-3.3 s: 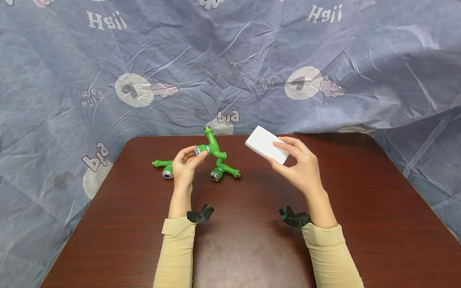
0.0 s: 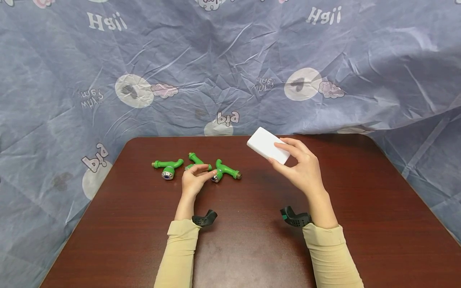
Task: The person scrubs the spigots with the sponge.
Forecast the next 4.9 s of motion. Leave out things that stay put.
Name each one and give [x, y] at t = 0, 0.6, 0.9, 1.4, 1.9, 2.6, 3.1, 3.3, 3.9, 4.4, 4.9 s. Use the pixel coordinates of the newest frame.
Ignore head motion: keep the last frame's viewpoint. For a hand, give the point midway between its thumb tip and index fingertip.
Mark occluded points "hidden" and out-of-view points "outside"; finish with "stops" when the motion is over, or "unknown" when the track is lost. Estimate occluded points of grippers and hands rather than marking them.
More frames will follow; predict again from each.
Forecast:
white rectangular sponge: [269, 146] [269, 146] [268, 147] [263, 148] [252, 153] [258, 150] [251, 153] [266, 148] [262, 151] [256, 154] [265, 147]
green plastic spigot: [223, 169] [223, 169] [224, 165] [235, 151] [235, 158] [243, 157] [237, 161] [246, 156] [245, 156] [236, 158] [243, 156]
left hand: [217, 169] [223, 173] [223, 165] [230, 157] [238, 159] [240, 160] [240, 162] [240, 161] stops
right hand: [279, 154] [279, 153] [279, 154] [273, 155] [263, 158] [267, 155] [263, 160] [273, 154] [271, 157] [268, 161] [275, 155]

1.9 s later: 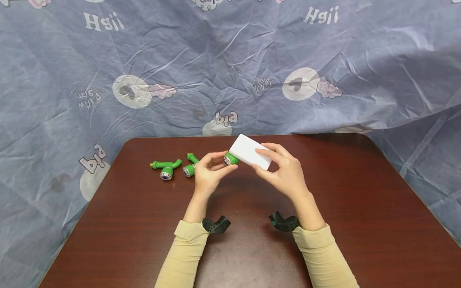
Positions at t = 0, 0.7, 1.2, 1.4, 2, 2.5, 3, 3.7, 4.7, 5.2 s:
white rectangular sponge: [250, 153] [256, 150] [249, 153] [264, 148] [260, 151] [254, 155] [263, 147] [251, 153] [256, 150] [261, 147]
green plastic spigot: [233, 158] [241, 157] [235, 161] [244, 156] [243, 156] [234, 159] [241, 156] [236, 162] [240, 162] [242, 162]
right hand: [261, 158] [265, 155] [261, 160] [271, 154] [269, 157] [266, 161] [273, 154] [262, 160] [264, 156] [268, 153]

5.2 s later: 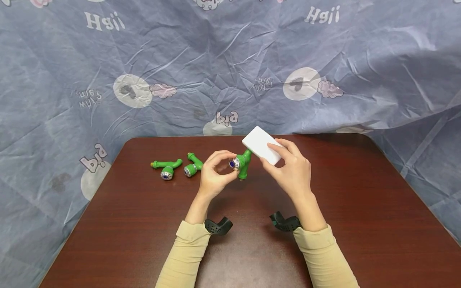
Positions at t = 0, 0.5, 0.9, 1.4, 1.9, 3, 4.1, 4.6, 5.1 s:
white rectangular sponge: [262, 146] [266, 145] [269, 145] [263, 148] [255, 154] [248, 159] [263, 149] [262, 150] [258, 150]
green plastic spigot: [243, 162] [244, 162] [242, 161] [241, 158] [233, 153] [223, 152] [224, 151] [228, 147] [227, 145]
left hand: [241, 164] [242, 165] [241, 164] [237, 159] [230, 154] [227, 153] [222, 152] [222, 153] [226, 153]
right hand: [269, 153] [273, 151] [275, 151] [273, 153] [267, 159] [258, 165] [273, 156] [272, 157] [267, 159]

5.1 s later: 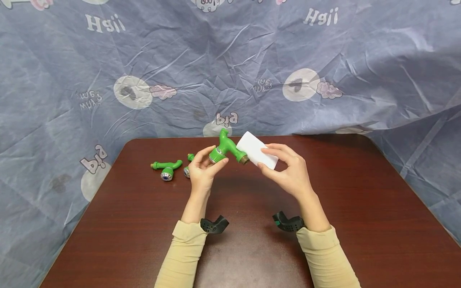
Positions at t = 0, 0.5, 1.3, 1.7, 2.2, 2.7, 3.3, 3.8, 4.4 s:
white rectangular sponge: [257, 150] [249, 157] [254, 154] [264, 156] [253, 156] [269, 150] [262, 155] [258, 155] [264, 152]
green plastic spigot: [226, 146] [227, 153] [232, 158] [231, 153] [229, 155] [231, 151] stops
left hand: [226, 153] [231, 158] [235, 159] [232, 158] stops
right hand: [267, 159] [261, 165] [265, 163] [274, 162] [267, 163] [279, 156] [273, 161] [271, 162] [274, 159]

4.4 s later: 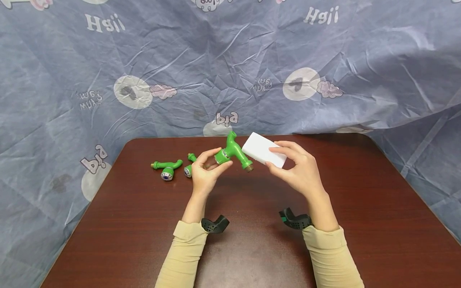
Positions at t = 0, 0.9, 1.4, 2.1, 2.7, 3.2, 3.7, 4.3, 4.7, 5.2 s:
white rectangular sponge: [264, 151] [264, 150] [256, 153] [253, 155] [250, 157] [248, 159] [251, 155] [256, 152] stops
green plastic spigot: [233, 150] [237, 154] [233, 155] [233, 164] [229, 166] [227, 173] [228, 168] [228, 168] [229, 169] [230, 173]
left hand: [231, 156] [231, 156] [231, 155] [234, 157] [237, 160] [238, 159] [240, 161] [240, 162] [240, 163] [241, 166]
right hand: [275, 158] [274, 158] [269, 160] [265, 161] [262, 163] [260, 165] [262, 162] [266, 160] stops

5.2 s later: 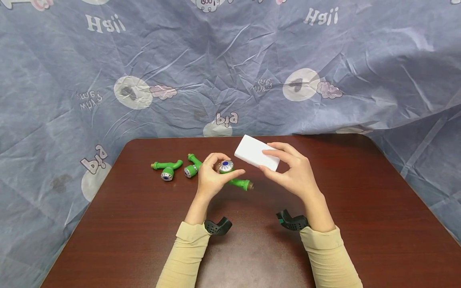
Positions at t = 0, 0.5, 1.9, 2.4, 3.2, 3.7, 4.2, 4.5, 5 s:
green plastic spigot: [230, 174] [234, 170] [243, 161] [244, 161] [236, 168] [232, 166] [233, 164] stops
left hand: [241, 166] [240, 163] [237, 165] [238, 166] [239, 161] [239, 164] [237, 159] [234, 158] [227, 160]

